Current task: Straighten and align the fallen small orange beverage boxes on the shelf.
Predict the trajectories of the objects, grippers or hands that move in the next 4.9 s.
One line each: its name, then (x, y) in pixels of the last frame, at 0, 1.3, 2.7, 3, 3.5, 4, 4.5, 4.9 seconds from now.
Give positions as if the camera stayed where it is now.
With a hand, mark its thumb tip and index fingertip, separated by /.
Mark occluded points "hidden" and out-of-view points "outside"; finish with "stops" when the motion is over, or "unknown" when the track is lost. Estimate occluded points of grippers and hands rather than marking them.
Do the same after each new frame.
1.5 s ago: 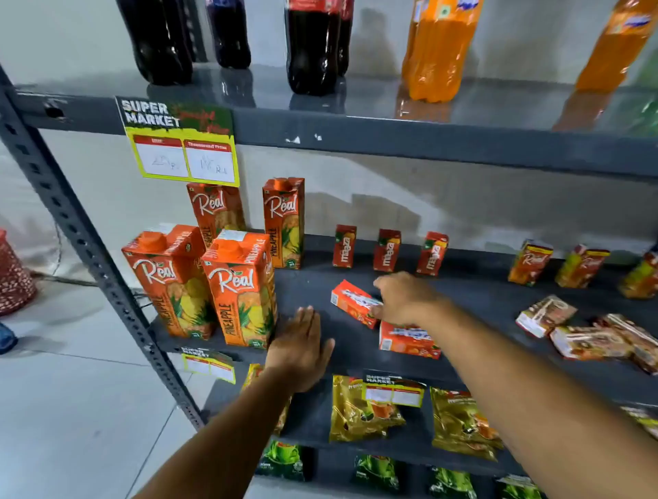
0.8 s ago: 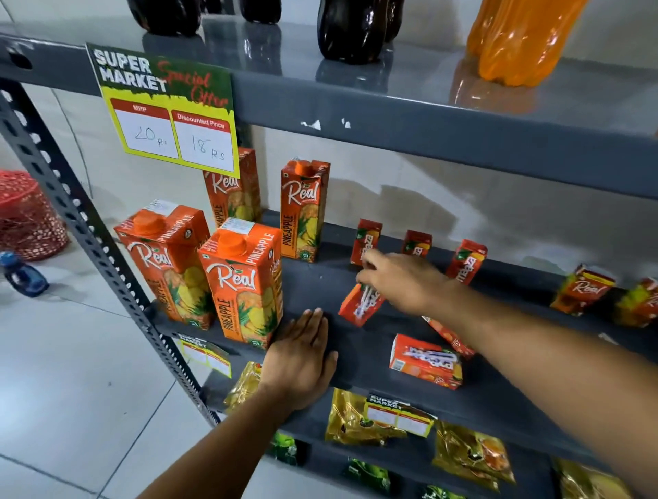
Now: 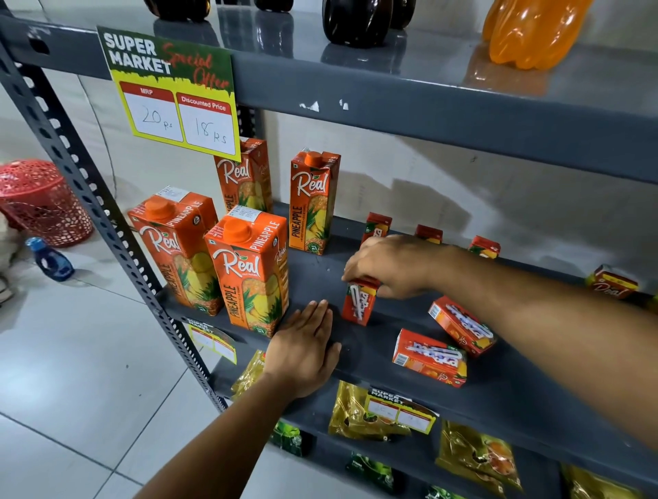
small orange Maaza juice box: (430, 357) (422, 337) (414, 316) stops
small orange Maaza juice box: (463, 324) (463, 324) (463, 324) (463, 324) (469, 314) (474, 319) stops
right hand: (371, 292)/(339, 269) (445, 351)/(429, 322) (387, 294)/(439, 304) (448, 287)/(469, 272) (482, 337)/(488, 310) (477, 307)/(465, 301) (496, 318)/(464, 284) (462, 302)/(491, 294)

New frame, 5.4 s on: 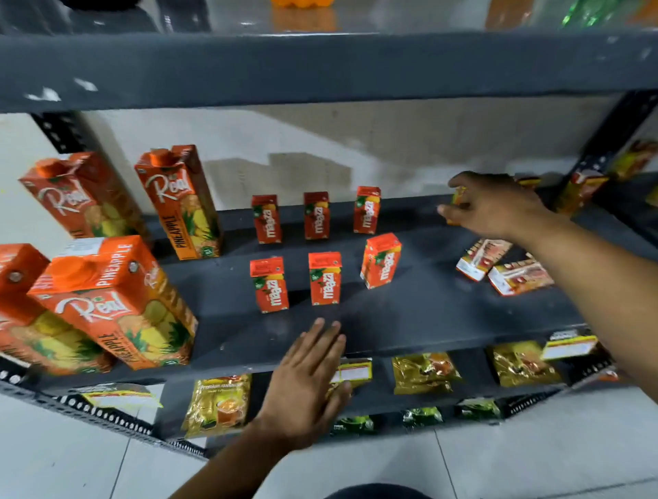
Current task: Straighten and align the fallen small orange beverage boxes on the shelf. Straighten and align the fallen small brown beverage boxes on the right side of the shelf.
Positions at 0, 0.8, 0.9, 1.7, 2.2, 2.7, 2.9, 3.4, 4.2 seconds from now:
small brown Real juice box: (483, 257) (555, 259) (541, 261) (513, 235) (516, 237) (502, 241) (501, 242) (505, 251) (493, 248)
left hand: (356, 375)/(349, 331) (467, 311)/(438, 279) stops
right hand: (441, 212)/(454, 189) (503, 247)/(476, 248) (499, 253)/(476, 258) (467, 250)/(482, 220) (480, 226)/(494, 191) (502, 239)/(463, 225) (494, 239)/(469, 231) (466, 229)/(503, 226) (529, 292)/(502, 260)

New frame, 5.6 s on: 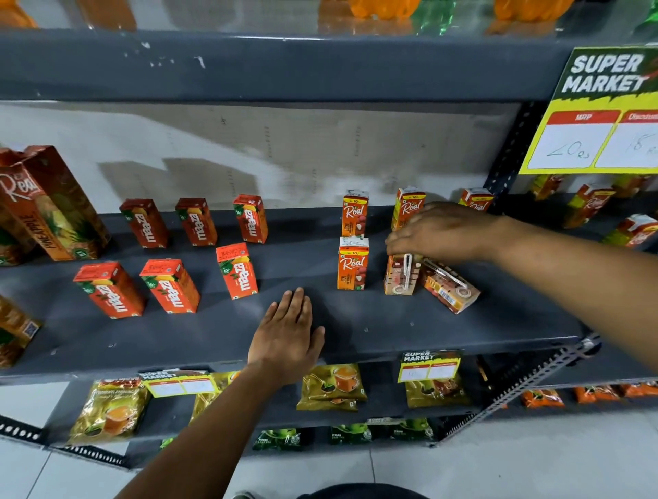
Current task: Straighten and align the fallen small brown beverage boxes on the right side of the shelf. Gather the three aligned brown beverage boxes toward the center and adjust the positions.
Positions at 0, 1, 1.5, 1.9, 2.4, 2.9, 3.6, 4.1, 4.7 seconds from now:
small brown Real juice box: (353, 262) (353, 262) (353, 262) (353, 262) (353, 262) (353, 262) (353, 262) (374, 260) (389, 273)
small brown Real juice box: (403, 272) (402, 260) (402, 260) (402, 260) (402, 260) (402, 260) (402, 260) (403, 260) (417, 272)
small brown Real juice box: (448, 285) (448, 285) (464, 256) (465, 260) (463, 268) (456, 259) (455, 255) (430, 258) (446, 273)
left hand: (322, 324)/(306, 291) (322, 325)/(306, 291) (322, 324)/(308, 290) (322, 325)/(307, 291) (322, 326)/(307, 291) (323, 325)/(307, 292) (342, 248)/(333, 247) (373, 241)/(367, 243) (393, 250)/(386, 255)
right hand: (410, 256)/(382, 247) (436, 276)/(447, 254) (446, 272)/(466, 265) (437, 277)/(477, 271) (488, 259)/(452, 240) (453, 252)/(465, 233) (461, 220)/(455, 229) (435, 227)/(431, 238) (451, 240)/(441, 246)

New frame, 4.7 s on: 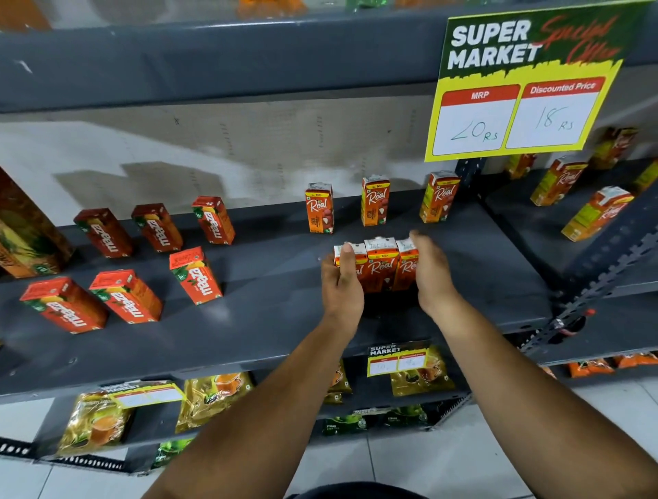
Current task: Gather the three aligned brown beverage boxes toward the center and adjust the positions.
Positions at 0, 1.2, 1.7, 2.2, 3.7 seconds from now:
small brown Real juice box: (351, 268) (377, 297) (377, 296) (377, 301) (384, 304)
small brown Real juice box: (379, 264) (412, 298) (412, 295) (411, 297) (419, 299)
small brown Real juice box: (406, 263) (445, 296) (450, 295) (449, 297) (456, 295)
left hand: (349, 244)/(346, 249) (397, 329)/(380, 292) (404, 333)/(375, 273) (409, 308)/(399, 274) (358, 283)/(381, 279)
right hand: (410, 229)/(402, 235) (453, 262)/(442, 278) (456, 270)/(438, 270) (422, 332)/(420, 295) (470, 252)/(435, 267)

